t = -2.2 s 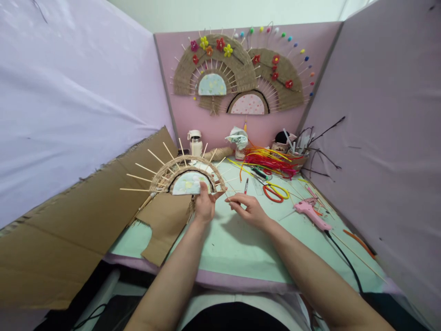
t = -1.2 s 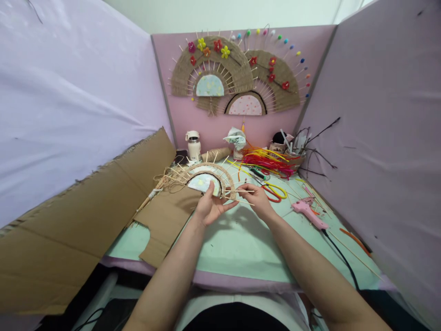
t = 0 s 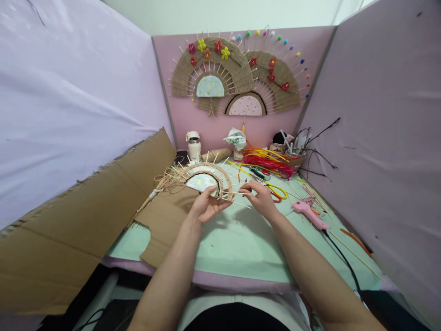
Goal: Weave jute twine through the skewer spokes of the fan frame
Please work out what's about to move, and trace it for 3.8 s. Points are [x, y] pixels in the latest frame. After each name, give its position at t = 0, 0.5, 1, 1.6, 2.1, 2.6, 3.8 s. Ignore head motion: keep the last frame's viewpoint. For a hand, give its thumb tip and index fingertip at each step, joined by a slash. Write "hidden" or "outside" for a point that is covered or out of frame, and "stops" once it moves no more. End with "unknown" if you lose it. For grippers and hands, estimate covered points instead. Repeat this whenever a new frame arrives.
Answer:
fan frame with skewer spokes: [205, 177] [202, 177] [212, 181] [221, 184] [212, 187] [202, 185] [188, 229]
strand of jute twine: [240, 190] [242, 188] [240, 188] [246, 185] [239, 186] [243, 186] [226, 169]
left hand: [217, 187]/[226, 186] [217, 188]/[226, 188] [221, 192]/[233, 192] [223, 201]/[237, 203] [210, 206]/[223, 210] [202, 201]/[216, 201] [203, 242]/[210, 233]
right hand: [241, 190]/[241, 193] [245, 187]/[247, 189] [242, 187]/[243, 193] [243, 188]/[240, 189] [240, 190]/[239, 192] [245, 185]/[244, 188] [217, 149]/[216, 151]

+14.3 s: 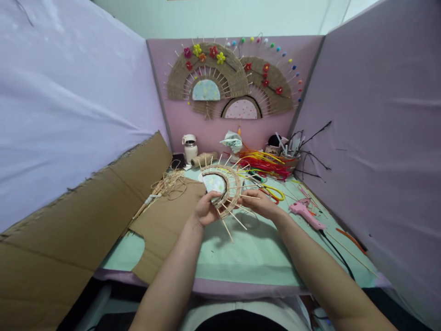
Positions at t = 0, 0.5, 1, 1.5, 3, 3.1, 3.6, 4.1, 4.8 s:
fan frame with skewer spokes: [219, 183] [216, 184] [217, 183] [224, 187] [229, 191] [230, 193] [234, 195] [235, 197] [243, 205]
strand of jute twine: hidden [251, 185] [254, 182] [250, 184] [263, 176] [260, 177] [257, 180] [269, 175] [259, 180]
left hand: [220, 195]/[230, 198] [219, 194]/[230, 196] [220, 195]/[231, 195] [224, 200]/[236, 202] [221, 208]/[238, 195] [222, 210]/[240, 195] [223, 214]/[243, 201] [224, 214]/[243, 204] [230, 224]/[249, 214]

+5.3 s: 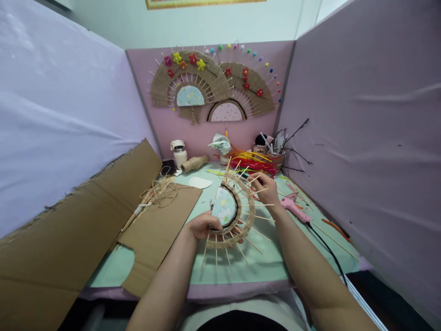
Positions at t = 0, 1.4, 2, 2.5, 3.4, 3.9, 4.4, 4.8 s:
fan frame with skewer spokes: [233, 210] [243, 224] [247, 230] [246, 229] [244, 209] [237, 211] [231, 223] [231, 223]
strand of jute twine: [249, 177] [249, 176] [262, 170] [236, 189] [234, 179] [241, 184] [236, 188] [236, 189]
left hand: [220, 230]/[240, 218] [225, 243]/[246, 236] [227, 249]/[243, 249] [228, 251]/[245, 250] [239, 226]/[242, 221] [227, 207]/[222, 205] [231, 189]/[229, 189] [229, 191]/[227, 191]
right hand: [250, 178]/[249, 180] [249, 179]/[250, 183] [265, 171]/[262, 170] [239, 189]/[239, 190] [243, 182]/[239, 182] [236, 186]/[234, 189] [233, 192]/[234, 194] [235, 193]/[235, 194]

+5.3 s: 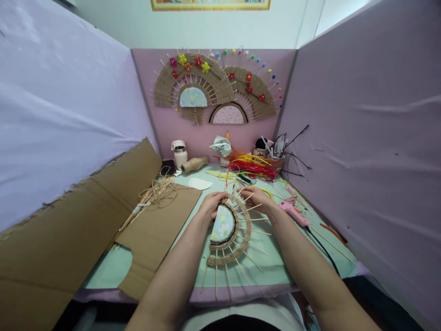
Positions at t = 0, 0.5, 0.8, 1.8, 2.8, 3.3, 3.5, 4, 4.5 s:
fan frame with skewer spokes: [231, 228] [231, 231] [231, 223] [232, 225] [230, 217] [231, 218] [230, 218] [227, 216] [225, 206]
strand of jute twine: [238, 190] [245, 184] [240, 190] [241, 192] [245, 185] [246, 185] [249, 184] [252, 181] [246, 186]
left hand: [229, 192]/[227, 195] [232, 195]/[231, 197] [225, 190]/[224, 191] [222, 190]/[224, 190] [215, 185]/[215, 186] [220, 189]/[214, 188] [218, 188]/[212, 188] [215, 188]/[210, 187] [208, 184]/[203, 184]
right hand: [239, 193]/[238, 191] [246, 183]/[246, 181] [240, 195]/[239, 193] [241, 193]/[242, 196] [248, 181]/[244, 189] [247, 181]/[243, 195] [251, 179]/[244, 194] [259, 173]/[253, 182] [256, 174]/[247, 188]

